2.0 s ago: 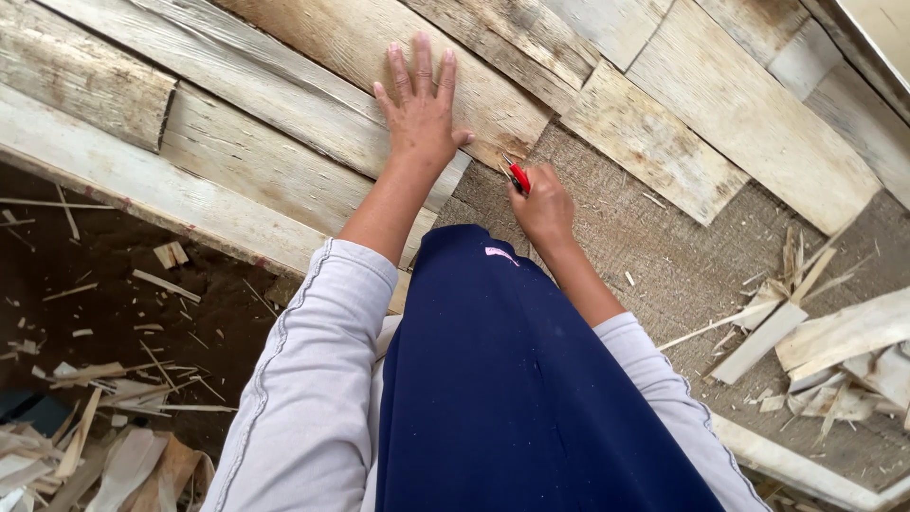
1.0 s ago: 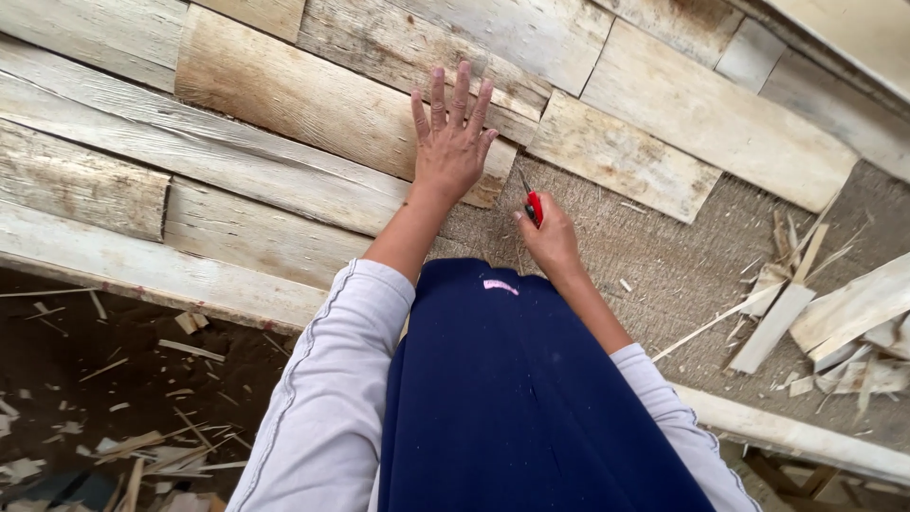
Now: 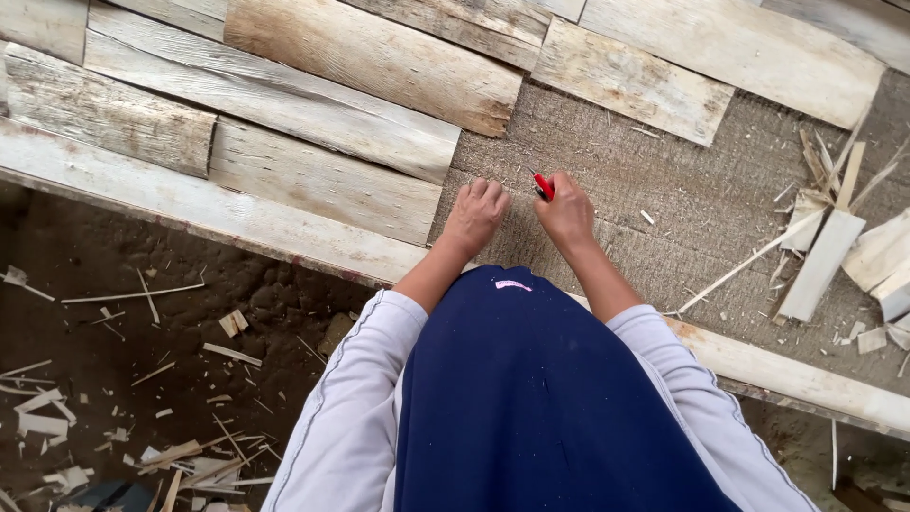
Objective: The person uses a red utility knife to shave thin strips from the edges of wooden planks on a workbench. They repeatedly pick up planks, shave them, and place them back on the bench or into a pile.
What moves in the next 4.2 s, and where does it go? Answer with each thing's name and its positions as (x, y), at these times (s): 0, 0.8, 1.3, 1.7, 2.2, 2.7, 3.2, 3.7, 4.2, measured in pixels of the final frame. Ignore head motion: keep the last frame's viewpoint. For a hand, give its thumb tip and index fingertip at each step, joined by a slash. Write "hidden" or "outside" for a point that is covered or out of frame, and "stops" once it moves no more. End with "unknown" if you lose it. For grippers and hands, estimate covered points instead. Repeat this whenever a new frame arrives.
red utility knife: (543, 186) (576, 273) (671, 294) (819, 320) (852, 301) (815, 256) outside outside (829, 342)
wide stained wood veneer plank: (882, 253) (882, 253) (882, 253) (882, 253) (882, 253) (882, 253) outside outside (799, 221)
narrow pale wood veneer strip: (822, 266) (822, 266) (822, 266) (822, 266) (852, 258) (829, 223) (850, 234) stops
bunch of thin wood shavings: (825, 185) (825, 185) (825, 185) (825, 185) (825, 185) (857, 214) (879, 241) stops
left hand: (495, 207)/(498, 206) (531, 272)/(545, 258) (609, 295)/(615, 288) (711, 311)/(704, 294) (722, 294)/(710, 288) (754, 307)/(748, 298) (771, 317)/(763, 312) outside (851, 276)/(809, 255)
right hand: (541, 204)/(544, 196) (557, 270)/(560, 268) (653, 305)/(661, 291) (798, 318)/(817, 321) (830, 303)/(838, 302) (805, 268)/(815, 266) (892, 281)/(898, 290) outside (822, 344)/(831, 328)

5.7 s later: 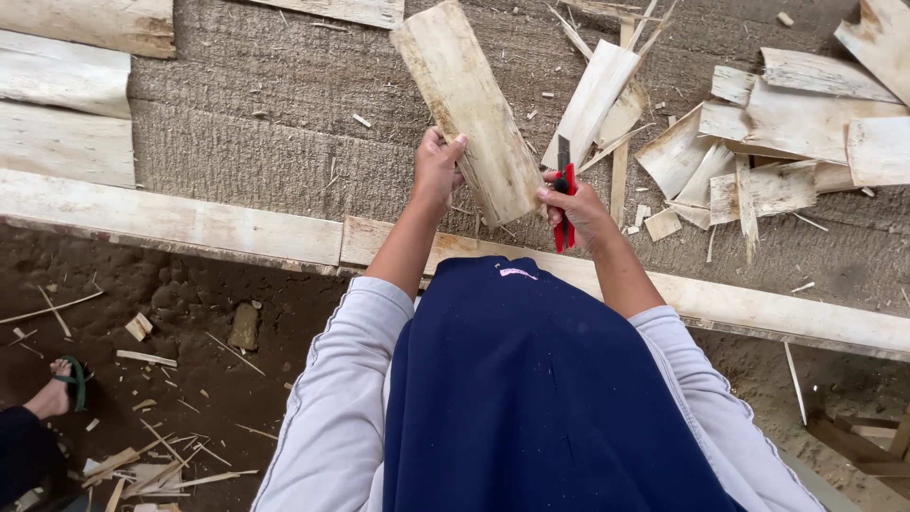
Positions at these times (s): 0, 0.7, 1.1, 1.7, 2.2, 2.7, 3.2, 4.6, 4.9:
red utility knife: (564, 192) (513, 178) (366, 184) (334, 182) (328, 184) (335, 186) (344, 145) (373, 117) (384, 91)
wide stained wood veneer plank: (469, 114) (416, 109) (264, 154) (243, 162) (239, 162) (243, 163) (253, 113) (283, 82) (299, 58)
left hand: (461, 136)/(453, 129) (395, 165)/(348, 138) (291, 176)/(261, 144) (248, 175)/(227, 143) (251, 180)/(230, 148) (249, 182)/(228, 151) (250, 151)/(226, 115) (267, 123)/(248, 83) (281, 97)/(265, 55)
right hand: (540, 195)/(542, 178) (490, 170)/(504, 168) (342, 182)/(353, 177) (312, 183)/(323, 178) (308, 184)/(318, 180) (316, 185)/(326, 180) (325, 140)/(334, 136) (353, 111)/(363, 103) (362, 86)/(372, 81)

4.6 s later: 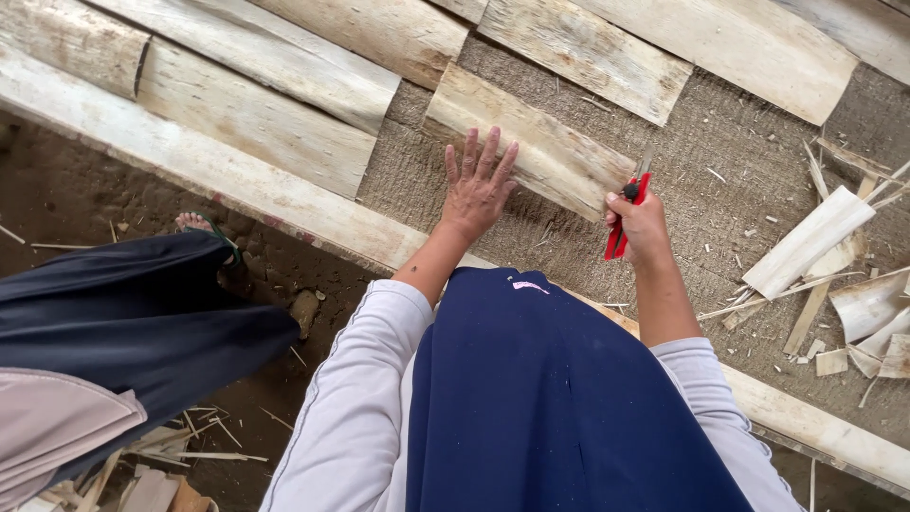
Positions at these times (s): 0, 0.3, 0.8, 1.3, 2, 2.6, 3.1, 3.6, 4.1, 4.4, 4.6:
red utility knife: (627, 208) (650, 189) (650, 169) (648, 167) (588, 235) (560, 253) (587, 259) (746, 319) (821, 329) (739, 276) (691, 266)
wide stained wood veneer plank: (529, 144) (556, 126) (552, 112) (550, 110) (486, 191) (456, 204) (483, 211) (661, 231) (740, 246) (646, 219) (589, 209)
left hand: (512, 181)/(517, 144) (537, 163)/(542, 123) (531, 146)/(536, 109) (530, 145)/(534, 106) (516, 188)/(507, 153) (471, 205)/(458, 171) (494, 210)/(485, 176) (620, 253)/(669, 237) (698, 274)/(768, 258) (658, 258)/(678, 227) (609, 239)/(612, 208)
right hand: (607, 196)/(619, 191) (627, 178)/(639, 176) (632, 160)/(643, 156) (630, 158)/(642, 152) (566, 230)/(575, 224) (539, 242)/(547, 244) (568, 245)/(575, 243) (733, 297)/(740, 297) (806, 310)/(815, 309) (719, 263)/(728, 259) (671, 252)/(679, 249)

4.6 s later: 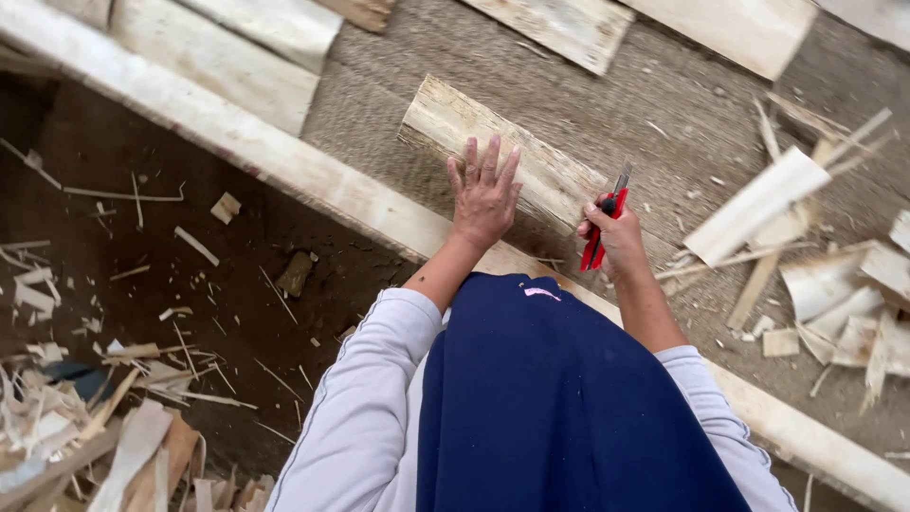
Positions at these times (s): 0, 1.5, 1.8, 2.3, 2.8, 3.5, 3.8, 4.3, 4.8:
red utility knife: (606, 219) (609, 195) (645, 214) (720, 219) (734, 239) (583, 203) (594, 192) (584, 191) (594, 203)
wide stained wood veneer plank: (503, 154) (540, 138) (575, 173) (578, 178) (577, 176) (567, 174) (562, 181) (569, 174) (569, 177)
narrow pale wood veneer strip: (756, 206) (756, 206) (756, 206) (756, 206) (752, 197) (575, 139) stops
left hand: (520, 184)/(520, 150) (521, 150)/(516, 145) (561, 191)/(549, 153) (602, 207)/(588, 154) (598, 206)/(584, 151) (559, 140)/(551, 102) (558, 143)/(546, 108) (563, 151)/(554, 121) (567, 161)/(559, 116)
right hand: (586, 204)/(596, 202) (581, 206)/(589, 193) (623, 232)/(631, 223) (696, 229)/(724, 225) (697, 240)/(725, 249) (580, 198)/(587, 185) (582, 204)/(602, 177) (577, 196)/(599, 158) (584, 211)/(609, 170)

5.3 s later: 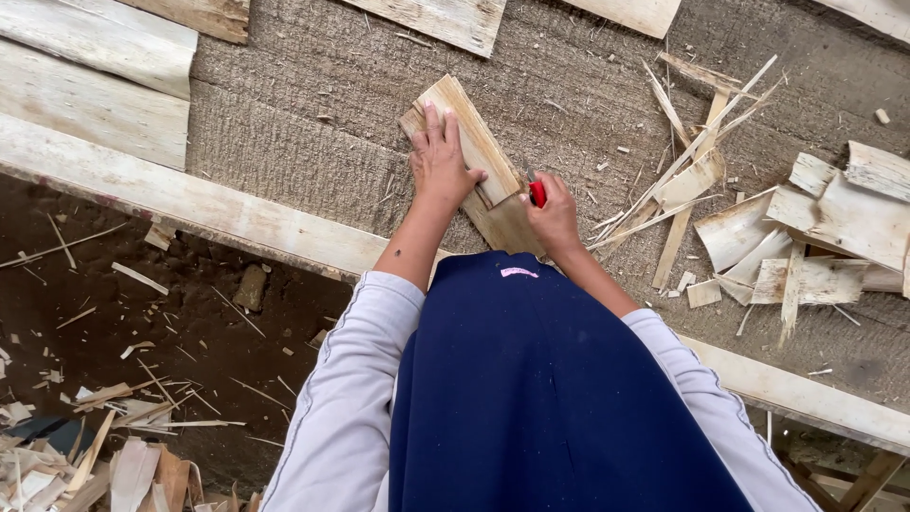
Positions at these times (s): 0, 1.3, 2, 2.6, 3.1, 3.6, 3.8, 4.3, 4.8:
red utility knife: (536, 192) (502, 182) (485, 111) (464, 95) (489, 137) (513, 178) (523, 196) (528, 203) (533, 204)
left hand: (484, 180)/(450, 118) (475, 171)/(451, 110) (483, 170)/(451, 106) (481, 171)/(449, 106) (483, 170)/(448, 105) (484, 169)/(445, 100) (484, 171)/(444, 100) (484, 169)/(444, 105) (497, 168)/(457, 108)
right hand: (519, 199)/(527, 178) (481, 205)/(510, 177) (484, 131)/(493, 118) (470, 117)/(479, 109) (499, 160)/(505, 150) (533, 196)/(527, 189) (545, 217)/(540, 212) (546, 221)/(541, 219) (541, 225)/(545, 220)

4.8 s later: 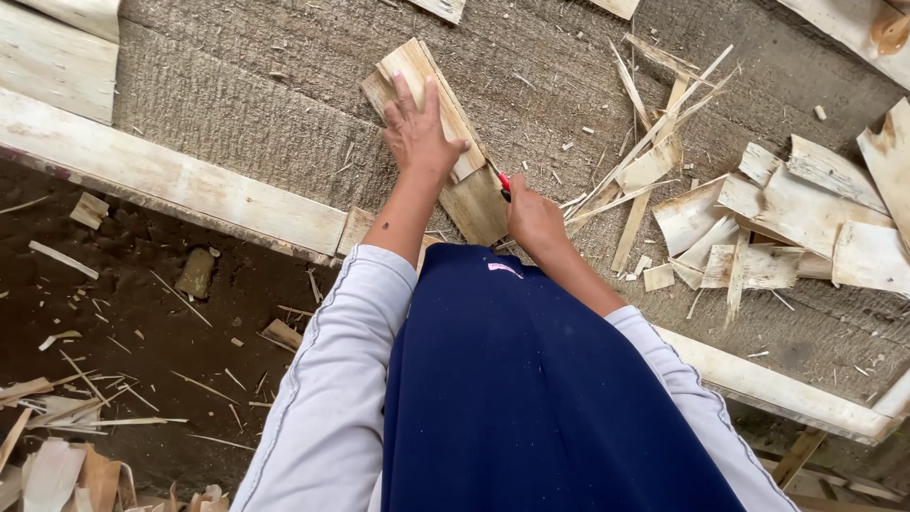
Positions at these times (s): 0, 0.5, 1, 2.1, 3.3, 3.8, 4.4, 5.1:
red utility knife: (503, 182) (563, 210) (479, 182) (507, 229) (505, 235) (510, 238) (529, 236) (517, 235)
narrow pale wood veneer strip: (431, 110) (436, 112) (450, 128) (488, 190) stops
left hand: (467, 144)/(429, 78) (450, 122)/(402, 61) (415, 108)/(409, 83) (489, 205)/(470, 159) (481, 212)/(479, 159) (487, 213)/(479, 157) (498, 212)/(479, 157) (495, 213)/(477, 158)
right hand: (511, 204)/(514, 200) (560, 216)/(565, 202) (459, 204)/(489, 175) (492, 249)/(521, 217) (502, 257)/(527, 214) (503, 256)/(528, 218) (514, 251)/(532, 223) (502, 253)/(530, 224)

